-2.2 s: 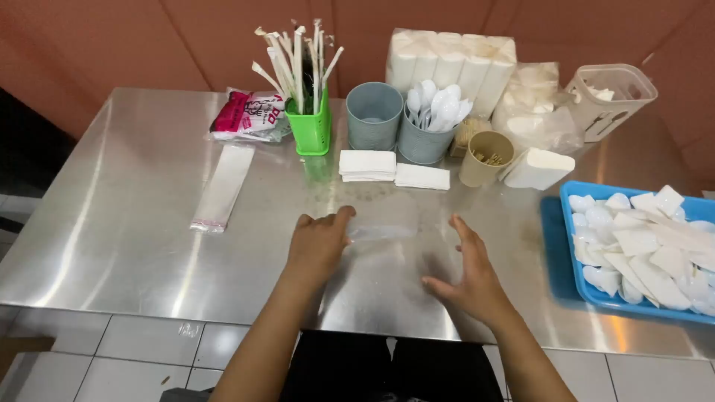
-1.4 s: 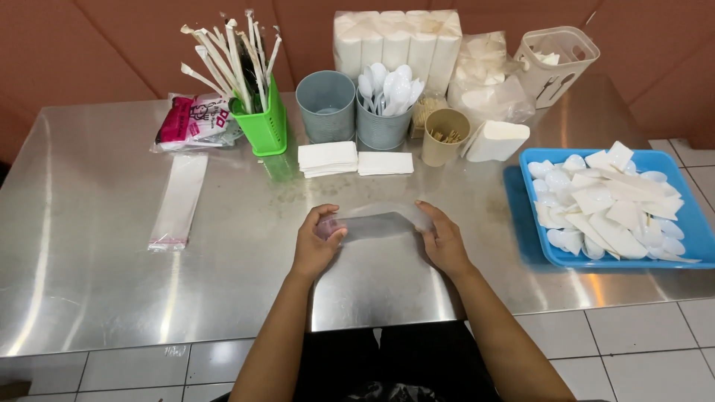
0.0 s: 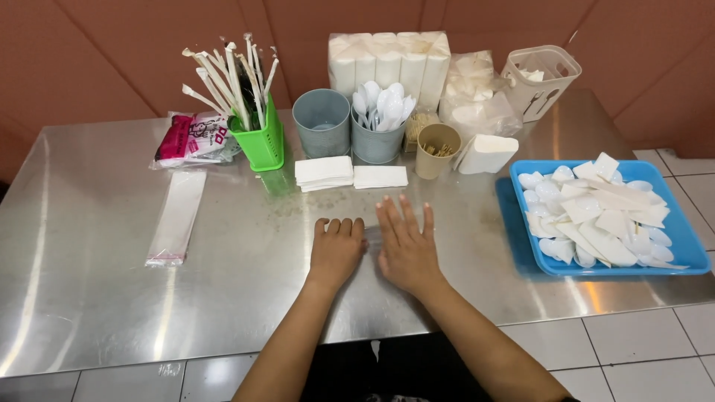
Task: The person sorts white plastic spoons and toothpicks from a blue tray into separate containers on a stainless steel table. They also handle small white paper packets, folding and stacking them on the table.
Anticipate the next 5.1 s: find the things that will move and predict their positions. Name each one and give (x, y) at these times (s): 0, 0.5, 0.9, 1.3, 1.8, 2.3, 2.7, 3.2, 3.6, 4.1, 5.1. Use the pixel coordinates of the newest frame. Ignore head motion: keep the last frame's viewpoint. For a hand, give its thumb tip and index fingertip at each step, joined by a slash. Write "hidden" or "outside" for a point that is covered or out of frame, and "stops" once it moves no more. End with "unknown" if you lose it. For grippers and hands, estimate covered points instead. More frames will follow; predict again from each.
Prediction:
stack of clear plastic sleeves: (370, 232) (380, 236) (378, 228) (379, 243) (364, 293) (370, 279) (344, 242) (339, 239) (338, 241) (304, 246) (221, 217)
left hand: (361, 244)/(358, 224) (352, 240)/(353, 234) (353, 244)/(350, 241) (356, 257)/(347, 256) (379, 284)/(399, 261) (391, 262)/(391, 264) (340, 223)/(330, 192) (321, 224)/(286, 212) (317, 222)/(290, 220) (273, 242)/(246, 229) (222, 219)/(205, 217)
right hand: (388, 246)/(376, 205) (405, 232)/(403, 222) (411, 225)/(413, 209) (408, 230)/(400, 214) (408, 234)/(385, 237) (385, 218)/(368, 215) (381, 271)/(378, 258) (382, 260)/(388, 239) (384, 254)/(384, 247) (345, 256)/(349, 243) (384, 288)/(379, 271)

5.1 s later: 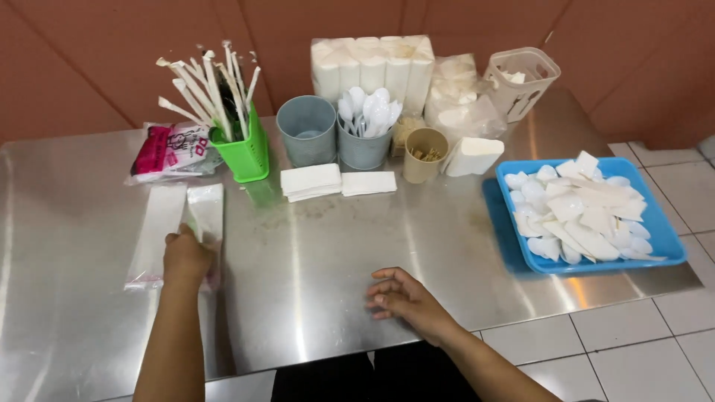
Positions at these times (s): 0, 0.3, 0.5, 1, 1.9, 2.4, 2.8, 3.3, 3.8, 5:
blue plastic tray: (587, 214) (587, 214) (587, 214) (587, 214) (542, 240) (438, 264) (402, 264) (405, 267) (402, 263) (398, 257)
left hand: (206, 235)/(187, 233) (204, 238)/(182, 224) (273, 250)/(265, 228) (354, 284)/(357, 273) (359, 285)/(360, 275) (355, 276)/(361, 273) (321, 270)/(316, 269) (312, 251)/(320, 262) (318, 247)/(321, 255) (300, 246)/(307, 232)
right hand: (379, 298)/(372, 281) (415, 305)/(413, 285) (435, 293)/(433, 286) (456, 268)/(459, 262) (470, 278)/(479, 279) (368, 310)/(364, 314) (362, 275)/(357, 261) (393, 260)/(381, 249) (397, 183)/(397, 176) (361, 186)/(357, 180)

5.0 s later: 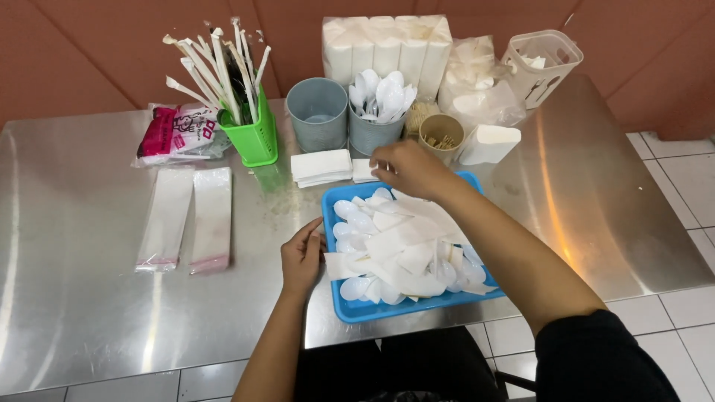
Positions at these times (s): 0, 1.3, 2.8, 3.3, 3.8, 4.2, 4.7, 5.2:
white plastic spoon: hidden (420, 100) (395, 87) hidden hidden hidden hidden hidden
white plastic spoon: hidden (351, 211) (364, 90) hidden hidden hidden hidden hidden
white plastic spoon: hidden hidden hidden hidden (343, 215) (344, 197) (347, 120) (372, 85)
white plastic spoon: hidden hidden hidden hidden (353, 200) (360, 191) (408, 124) (398, 89)
left hand: (313, 233)/(320, 219) (343, 220)/(342, 217) (347, 111)/(363, 86) (335, 235)/(341, 229) (338, 216)/(334, 199) (346, 196)/(348, 198) (325, 104)/(327, 101) (361, 72)/(367, 70)
right hand: (379, 172)/(374, 167) (434, 95)/(430, 89) (373, 120)/(377, 96) (357, 213)/(359, 203) (355, 209)/(358, 200) (364, 185)/(358, 190) (429, 108)/(419, 106) (412, 75)/(406, 70)

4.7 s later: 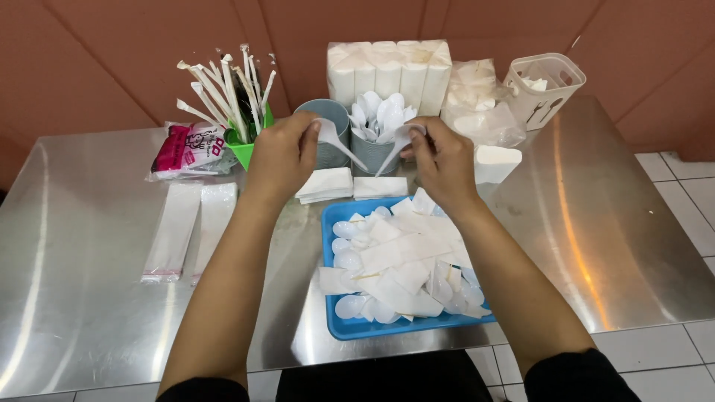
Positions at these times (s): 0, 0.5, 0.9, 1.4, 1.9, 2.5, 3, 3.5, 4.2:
white plastic spoon: (338, 142) (367, 108) (372, 110) (365, 118) (365, 118) hidden hidden hidden hidden
white plastic spoon: (397, 146) (390, 112) (387, 111) (379, 121) (374, 121) hidden hidden hidden hidden
white plastic spoon: hidden hidden hidden hidden hidden hidden (342, 227) (392, 193) (389, 102)
white plastic spoon: hidden hidden hidden hidden hidden hidden hidden (338, 232) (353, 113)
left hand: (317, 126)/(320, 123) (356, 96)/(362, 94) (363, 107)/(365, 106) (352, 117)/(352, 120) (360, 118)/(363, 111) (331, 246)/(335, 232) (335, 254)/(338, 246) (328, 228)/(329, 225) (337, 100)/(349, 89)
right hand: (416, 132)/(407, 129) (403, 99)/(397, 94) (390, 105)/(389, 101) (379, 118)/(383, 124) (369, 124)/(373, 117) (351, 231)/(343, 224) (350, 221)/(345, 219) (402, 180)/(395, 173) (404, 95)/(398, 91)

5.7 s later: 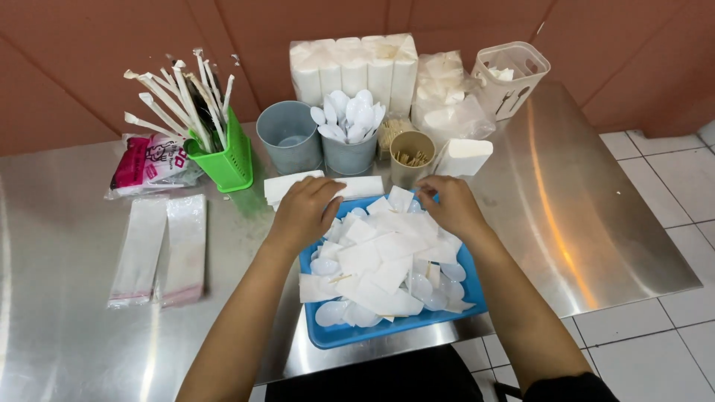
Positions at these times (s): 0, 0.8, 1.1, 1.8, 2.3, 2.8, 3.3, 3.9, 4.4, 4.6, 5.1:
white plastic spoon: hidden hidden hidden (444, 270) (361, 234) (321, 121) (335, 102) (334, 110) (332, 121) (330, 122) hidden
white plastic spoon: hidden hidden hidden (433, 297) (453, 294) (464, 222) (370, 90) (352, 104) (352, 117) (352, 120) hidden
left hand: (339, 197)/(344, 187) (398, 330)/(402, 317) (418, 301)/(430, 293) (437, 274)/(443, 263) (359, 230)/(354, 217) (303, 130)/(325, 106) (317, 104)/(339, 83) (330, 117)/(339, 105) (319, 117)/(328, 118) (314, 119)/(327, 118) (308, 154)/(327, 146)
right hand: (421, 196)/(417, 187) (460, 295)/(455, 284) (450, 317)/(447, 299) (428, 312)/(439, 291) (478, 296)/(462, 286) (485, 257)/(467, 212) (393, 88)/(377, 76) (358, 94)/(355, 94) (358, 106)/(352, 106) (360, 113)/(350, 111) (377, 129)/(360, 118)

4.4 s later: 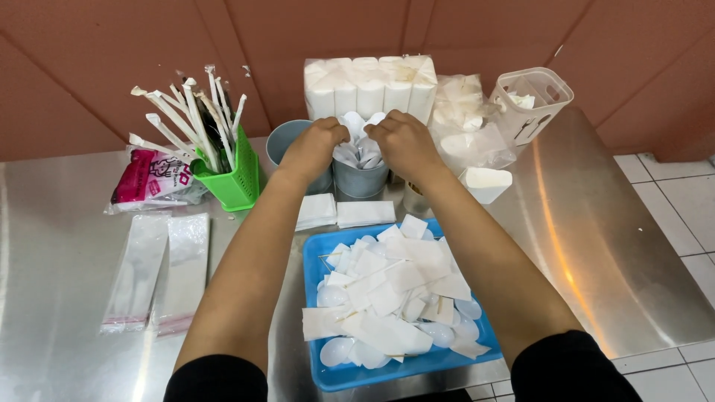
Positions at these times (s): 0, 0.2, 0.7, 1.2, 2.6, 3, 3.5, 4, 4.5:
white plastic spoon: hidden hidden hidden hidden (343, 205) (367, 160) (358, 149) stops
white plastic spoon: hidden hidden hidden hidden (506, 271) (403, 166) (378, 152) (370, 149) (370, 154)
left hand: (334, 141)/(344, 142) (329, 143)/(343, 142) (323, 184)/(343, 177) (327, 312)/(332, 294) (330, 193)/(343, 177) (358, 162)/(367, 151) (348, 144)/(355, 135) (348, 153)/(357, 147) (340, 159)/(353, 153)
right hand: (377, 133)/(370, 132) (378, 139)/(367, 136) (397, 160)/(379, 147) (427, 289)/(418, 269) (549, 268)/(539, 260) (429, 161)/(423, 159) (390, 140)/(387, 137) (380, 147)/(373, 144) (381, 152)/(374, 153)

